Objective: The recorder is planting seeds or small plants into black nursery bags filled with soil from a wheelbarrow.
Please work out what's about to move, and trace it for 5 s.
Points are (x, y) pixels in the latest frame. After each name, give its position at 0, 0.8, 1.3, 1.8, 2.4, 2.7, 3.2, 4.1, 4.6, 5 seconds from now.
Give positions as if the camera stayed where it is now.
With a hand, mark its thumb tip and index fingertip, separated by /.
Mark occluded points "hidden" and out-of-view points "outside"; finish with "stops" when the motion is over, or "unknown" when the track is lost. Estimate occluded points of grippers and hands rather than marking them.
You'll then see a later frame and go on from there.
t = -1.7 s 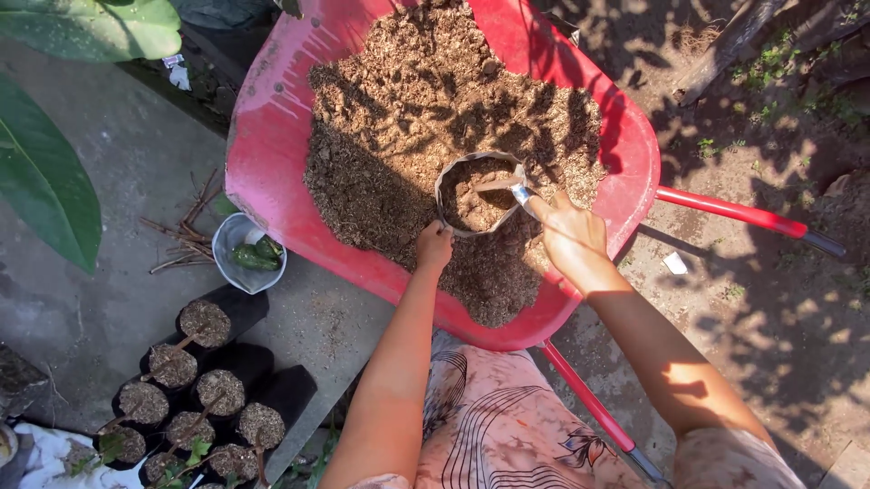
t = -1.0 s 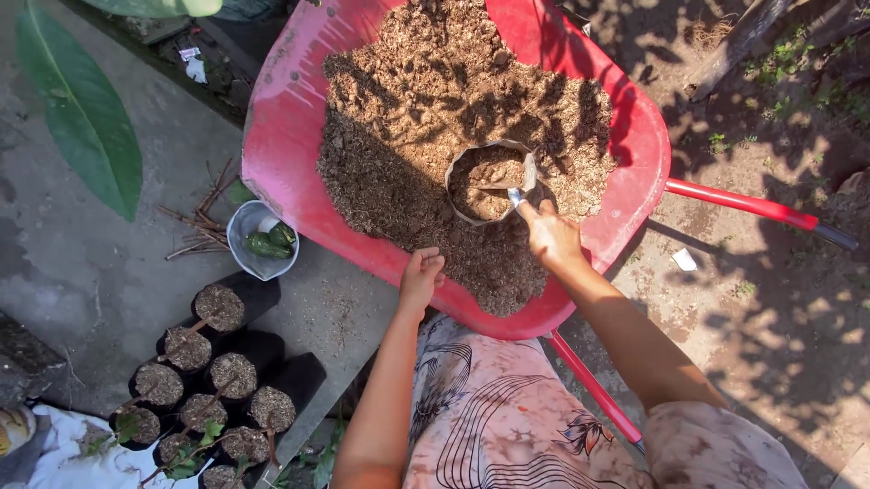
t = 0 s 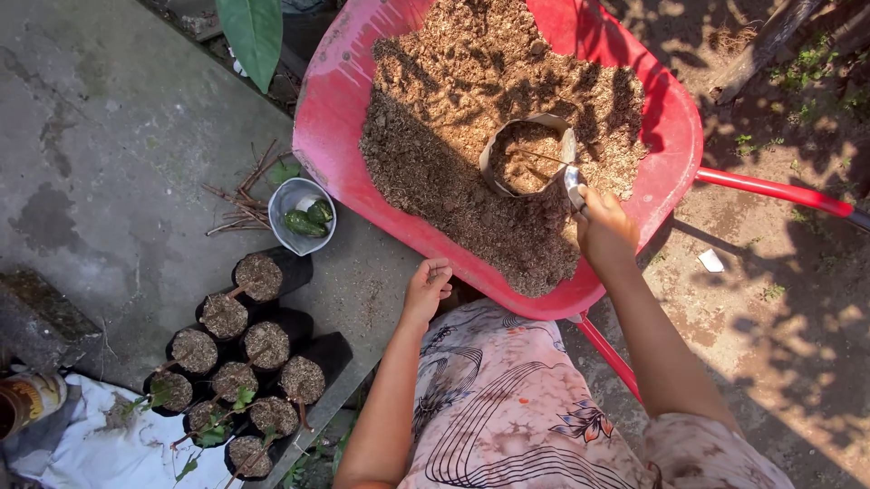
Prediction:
metal garden trowel with dark handle: (571, 177) (450, 180) (419, 175) (440, 229) (542, 202) (540, 196) (484, 261) (413, 182) (437, 211) (513, 225)
left hand: (449, 269)/(448, 263) (382, 307)/(384, 304) (383, 305)/(385, 301) (400, 298)/(402, 292) (424, 292)/(425, 283) (417, 292)/(418, 283) (410, 293)/(411, 286) (387, 296)/(389, 292) (395, 285)/(397, 279) (420, 272)/(420, 265)
right hand: (580, 214)/(583, 188) (448, 186)/(450, 186) (423, 184)/(422, 178) (456, 242)/(452, 233) (543, 210)/(542, 210) (545, 228)/(550, 208) (496, 280)/(495, 275) (421, 193)/(420, 189) (453, 228)/(447, 220) (533, 245)/(530, 247)

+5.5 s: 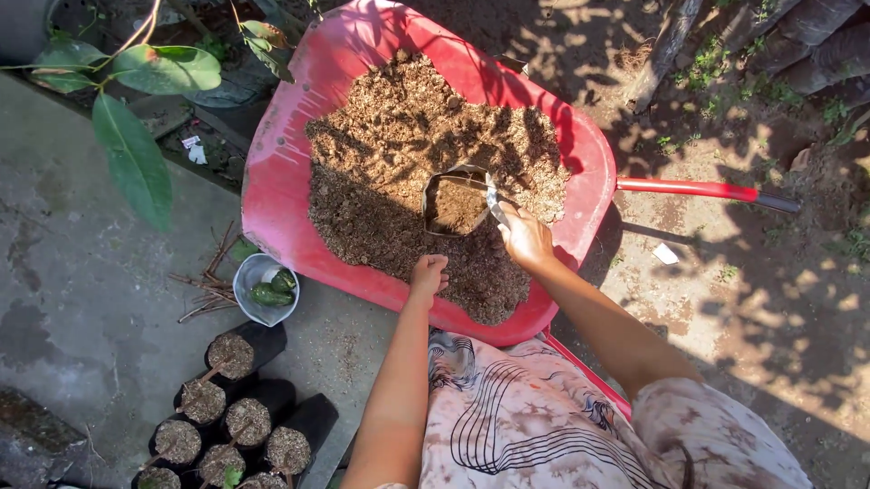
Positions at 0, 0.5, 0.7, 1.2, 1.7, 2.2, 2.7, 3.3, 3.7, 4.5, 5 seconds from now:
metal garden trowel with dark handle: (492, 200) (498, 232) (497, 238) (479, 228) (489, 214) (479, 203) (498, 203) (569, 199) (476, 265) (419, 230) (416, 249)
left hand: (446, 258)/(445, 257) (448, 237)/(447, 253) (440, 238)/(439, 252) (445, 237)/(443, 248) (445, 237)/(443, 248) (443, 235)/(441, 247) (439, 232)/(440, 245) (439, 278)/(439, 281) (416, 300)/(418, 302) (387, 329)/(391, 331) (398, 317)/(402, 320)
right hand: (502, 227)/(501, 202) (520, 264)/(512, 241) (529, 262)/(508, 246) (507, 249)/(490, 233) (511, 234)/(491, 213) (495, 210)/(502, 214) (526, 223)/(510, 214) (575, 241)/(578, 219) (489, 277)/(486, 277) (420, 235)/(421, 232) (429, 262)/(426, 255)

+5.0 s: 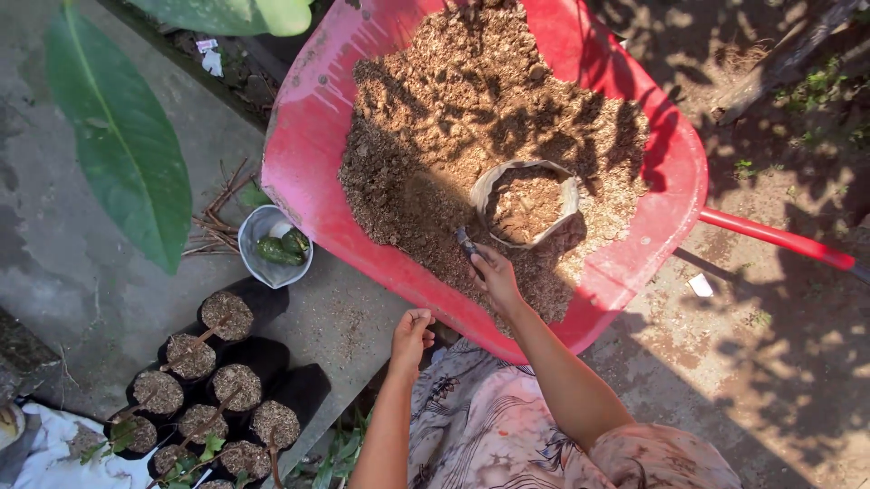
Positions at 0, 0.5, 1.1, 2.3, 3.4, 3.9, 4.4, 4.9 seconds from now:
metal garden trowel with dark handle: (461, 236) (549, 277) (599, 269) (472, 236) (560, 264) (584, 237) (558, 233) (567, 246)
left hand: (427, 312)/(429, 316) (436, 319)/(438, 320) (440, 320)/(442, 320) (413, 318)/(419, 318) (437, 315)/(440, 315) (444, 312)/(447, 312) (453, 308)/(457, 307) (459, 305)/(462, 304)
right hand: (474, 255)/(470, 245) (565, 295)/(560, 291) (594, 312)/(601, 290) (476, 242)/(475, 241) (577, 281)/(571, 269) (592, 279)/(593, 248) (581, 267)/(562, 239) (595, 284)/(575, 259)

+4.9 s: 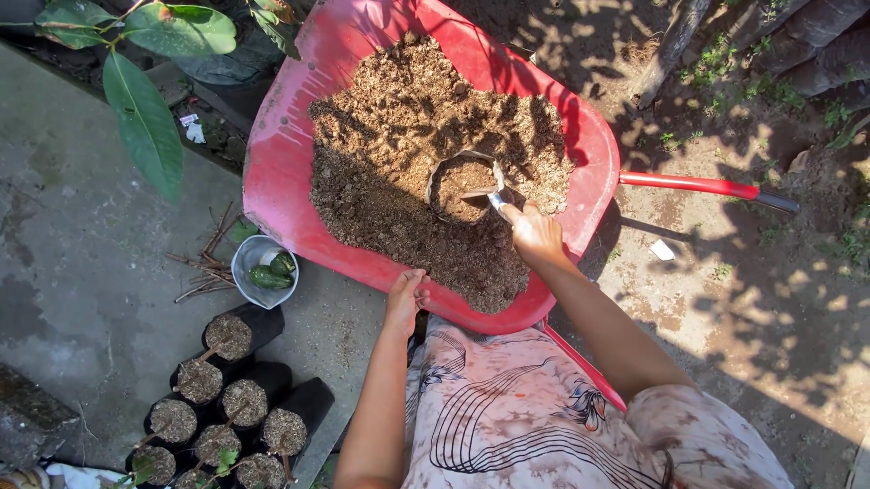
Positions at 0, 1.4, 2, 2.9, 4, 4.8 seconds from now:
metal garden trowel with dark handle: (493, 198) (524, 200) (541, 213) (498, 188) (494, 197) (560, 273)
left hand: (418, 273)/(422, 272) (417, 268)/(420, 268) (443, 226)/(437, 226) (437, 204)/(432, 210) (434, 205)/(430, 214) (422, 300)/(424, 305)
right hand: (522, 225)/(503, 208) (538, 237)/(540, 209) (550, 250)/(555, 225) (515, 210)/(504, 190) (512, 222)/(506, 200) (565, 303)/(569, 283)

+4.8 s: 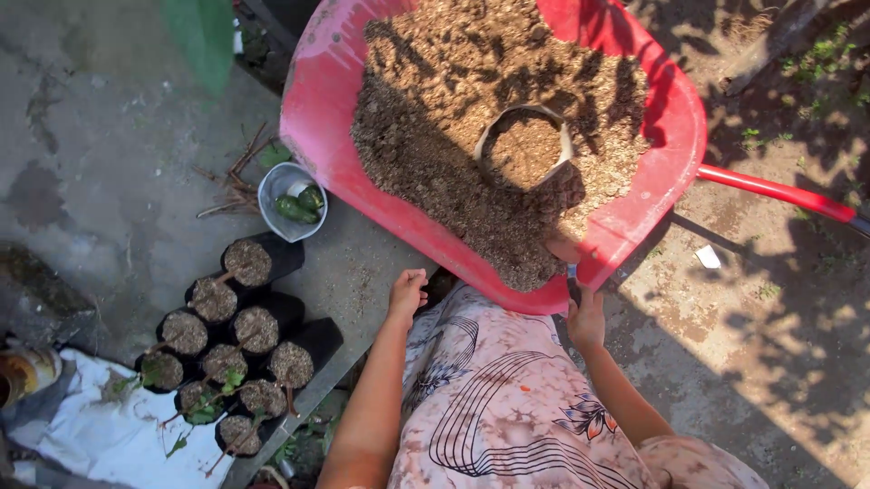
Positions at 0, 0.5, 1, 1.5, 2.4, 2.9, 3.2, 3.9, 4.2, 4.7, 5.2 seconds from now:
metal garden trowel with dark handle: (571, 268) (566, 279) (518, 272) stops
green sprouting chayote: (311, 198) (311, 198) (311, 198) (311, 198) (233, 197) (357, 224) (443, 242) (531, 308) (536, 313) (517, 273) (514, 218)
left hand: (423, 271)/(425, 276) (377, 305)/(381, 306) (317, 271)/(306, 270) (274, 207)/(270, 186) (260, 211)/(224, 176) (373, 251)/(353, 201) (460, 277)/(437, 215) (540, 343)/(537, 282) (541, 346)/(544, 294) (525, 313)/(506, 241) (501, 257)/(473, 198)
right hand: (570, 300)/(579, 280) (557, 314)/(577, 289) (367, 262)/(367, 230) (317, 217)/(319, 178) (320, 222)/(323, 178) (365, 265)/(377, 199) (451, 278)/(480, 218) (556, 334)/(574, 309) (557, 343)/(573, 322) (538, 327)/(579, 244) (495, 237)/(509, 204)

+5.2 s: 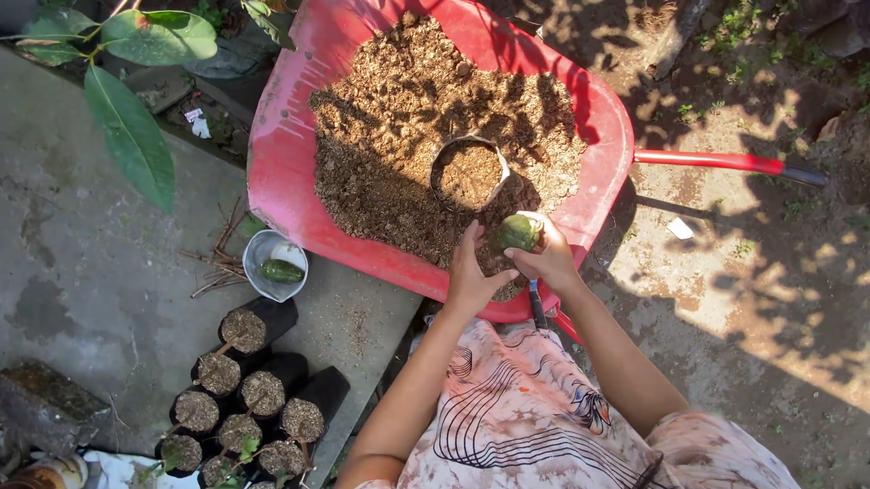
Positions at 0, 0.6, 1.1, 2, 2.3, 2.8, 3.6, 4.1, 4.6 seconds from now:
green sprouting chayote: (519, 234) (486, 171) (473, 173) (474, 169) (472, 175) (472, 168) (475, 182) (475, 183) (478, 195)
left hand: (515, 273)/(476, 222) (456, 247)/(428, 221) (469, 191)/(460, 154) (464, 191)/(460, 152) (455, 193)/(452, 160) (461, 185)/(445, 155) (463, 193)/(461, 180) (466, 203)/(465, 170) (471, 212)/(467, 190)
right hand: (506, 255)/(512, 221) (476, 186)/(486, 152) (472, 194)/(466, 148) (471, 191)/(473, 150) (472, 196)/(472, 157) (471, 189)/(476, 153) (478, 202)/(479, 164) (478, 200)/(475, 163) (482, 209)/(478, 169)

